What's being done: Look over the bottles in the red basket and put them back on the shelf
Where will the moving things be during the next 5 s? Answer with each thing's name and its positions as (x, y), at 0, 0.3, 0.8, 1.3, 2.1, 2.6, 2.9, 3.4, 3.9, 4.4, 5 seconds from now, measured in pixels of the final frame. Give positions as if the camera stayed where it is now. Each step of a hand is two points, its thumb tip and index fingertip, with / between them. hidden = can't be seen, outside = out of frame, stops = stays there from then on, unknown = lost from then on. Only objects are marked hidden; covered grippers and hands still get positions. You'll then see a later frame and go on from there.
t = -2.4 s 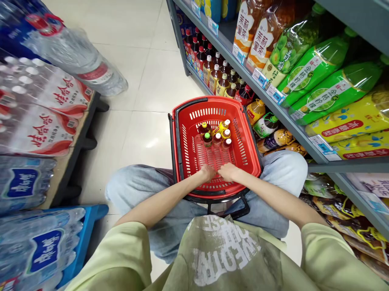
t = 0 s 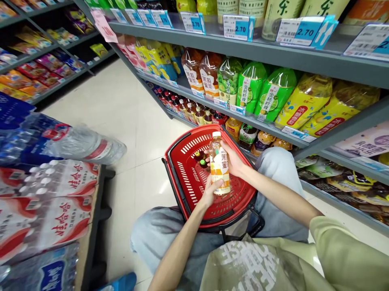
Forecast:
jasmine honey tea bottle with white cap and white-orange label: (219, 165) (222, 168) (222, 171) (221, 172) (222, 173) (222, 173) (222, 173) (222, 178) stops
left hand: (223, 180)/(225, 172) (220, 170)/(229, 171) (224, 171)/(225, 168) (228, 175)/(225, 172) (228, 175)/(227, 172) (228, 175)/(227, 173) (228, 175)/(227, 172) (224, 181)/(230, 179) (236, 181)/(230, 174) (232, 181)/(230, 177) (232, 181)/(225, 176)
right hand: (216, 143)/(210, 149) (209, 160)/(212, 155) (209, 162)/(214, 155) (208, 163)/(214, 155) (208, 164)/(213, 156) (209, 165)/(212, 155) (208, 164)/(213, 156) (210, 157)/(210, 157) (215, 158)/(216, 158) stops

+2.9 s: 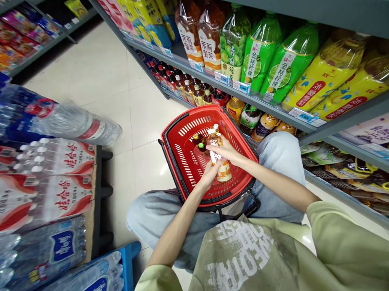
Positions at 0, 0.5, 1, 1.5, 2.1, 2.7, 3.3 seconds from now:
jasmine honey tea bottle with white cap and white-orange label: (219, 157) (219, 161) (223, 160) (222, 161) (220, 161) (221, 167) (217, 166)
left hand: (226, 159)/(225, 156) (221, 164)/(228, 163) (234, 165)/(228, 158) (230, 165)/(228, 160) (230, 165)/(223, 160) (229, 169)/(230, 164) (227, 168)/(221, 162)
right hand: (206, 147)/(211, 139) (207, 139)/(207, 139) (213, 140)/(214, 141) (211, 142)/(212, 142) (210, 141)/(213, 142) (210, 143)/(214, 145) (205, 149)/(208, 150)

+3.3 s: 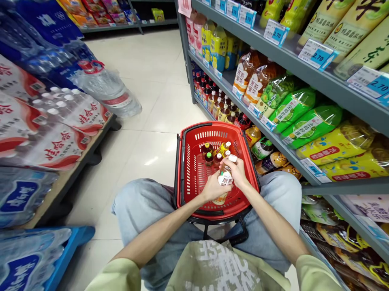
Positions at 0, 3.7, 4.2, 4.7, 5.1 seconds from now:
jasmine honey tea bottle with white cap and white-orange label: (224, 179) (239, 174) (240, 173) (243, 170) (236, 170)
right hand: (222, 160)/(223, 162) (241, 156)/(242, 157) (240, 156)/(242, 157) (244, 153)/(247, 155) (253, 148)/(252, 148)

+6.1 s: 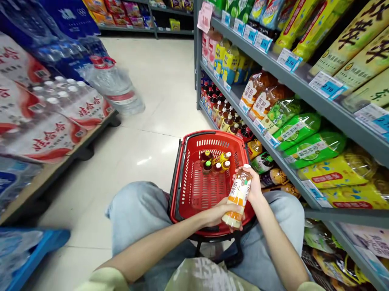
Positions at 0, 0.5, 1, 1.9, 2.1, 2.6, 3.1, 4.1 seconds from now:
left hand: (243, 210)/(244, 212) (243, 204)/(238, 201) (239, 204)/(237, 196) (239, 199)/(238, 201) stops

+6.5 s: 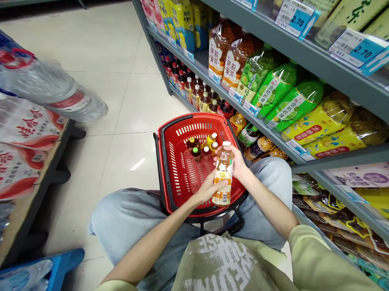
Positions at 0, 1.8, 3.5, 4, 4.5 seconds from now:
jasmine honey tea bottle with white cap and white-orange label: (223, 175) (214, 177) hidden hidden hidden
left hand: (230, 182)/(226, 175) (222, 172)/(223, 179) unknown
right hand: (223, 148)/(221, 148) (212, 150)/(214, 154) unknown

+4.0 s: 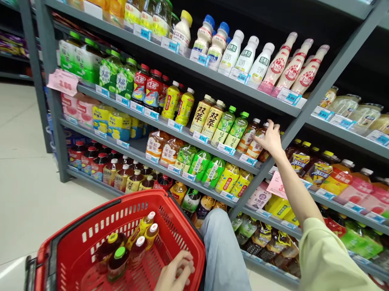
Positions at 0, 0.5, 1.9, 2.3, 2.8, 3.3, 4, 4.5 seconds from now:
jasmine honey tea bottle with white cap and white-orange label: (258, 141) (261, 144) (229, 173) (229, 173) hidden hidden hidden hidden
jasmine honey tea bottle with white cap and white-orange label: (137, 251) (137, 251) (137, 251) (137, 251) (138, 276) (161, 285) (180, 257) (184, 263)
left hand: (193, 263)/(194, 265) (195, 264)/(196, 265) outside/(191, 290) outside outside (154, 283)/(138, 280) (183, 266)/(175, 257) unknown
right hand: (251, 136)/(266, 122) (252, 135)/(263, 129) (189, 180)/(193, 177) unknown

